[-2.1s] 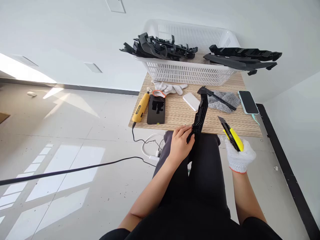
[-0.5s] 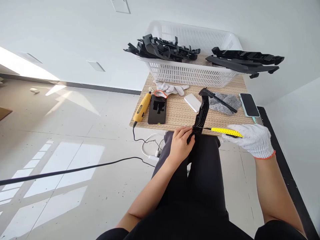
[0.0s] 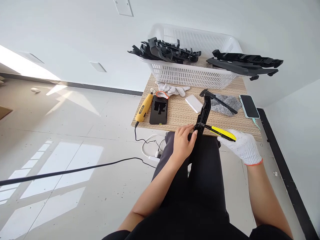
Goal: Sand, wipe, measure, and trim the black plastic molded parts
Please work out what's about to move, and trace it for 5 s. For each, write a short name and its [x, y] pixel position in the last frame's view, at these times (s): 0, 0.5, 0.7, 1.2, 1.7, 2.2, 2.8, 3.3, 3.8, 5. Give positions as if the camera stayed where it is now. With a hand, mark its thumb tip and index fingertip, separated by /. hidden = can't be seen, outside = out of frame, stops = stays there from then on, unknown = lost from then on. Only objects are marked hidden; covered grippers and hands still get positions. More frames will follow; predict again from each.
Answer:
yellow and black utility knife: [219, 132] [214, 127] [217, 129] [217, 130] [217, 130] [218, 131] [219, 131] [218, 132] [218, 132] [215, 130]
right hand: [219, 138]/[223, 133] [212, 133]/[213, 126] [217, 132]/[218, 131] [217, 133]/[223, 139] [216, 133]/[221, 139] [218, 134]/[223, 138] [218, 133]/[223, 135] [218, 134]/[222, 137] [217, 134]/[220, 136] [214, 133]/[220, 139]

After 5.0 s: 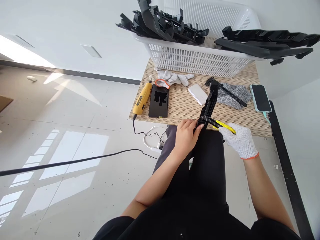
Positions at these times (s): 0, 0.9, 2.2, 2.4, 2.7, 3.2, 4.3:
yellow and black utility knife: [221, 125] [222, 126] [221, 127] [221, 126] [224, 126] [223, 126] [241, 107]
left hand: [202, 125]/[200, 123] [201, 126]/[201, 122] [201, 126]/[200, 123] [201, 126]/[200, 123] [201, 126]/[201, 123] [201, 126]/[200, 123] [208, 118]/[204, 113]
right hand: [219, 128]/[225, 134] [221, 129]/[224, 134] [221, 130]/[224, 133] [220, 129]/[226, 137] [222, 129]/[227, 134] [222, 129]/[226, 133] [240, 113]/[236, 116]

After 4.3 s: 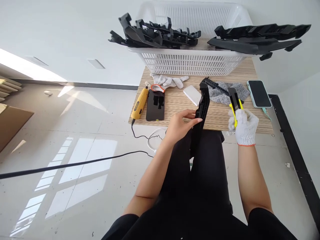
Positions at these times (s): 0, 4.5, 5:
yellow and black utility knife: [236, 105] [238, 114] [238, 114]
long black plastic molded part: [201, 115] [201, 100] [201, 102]
right hand: [236, 111]/[232, 115] [194, 151]/[192, 139] [197, 149]/[191, 139]

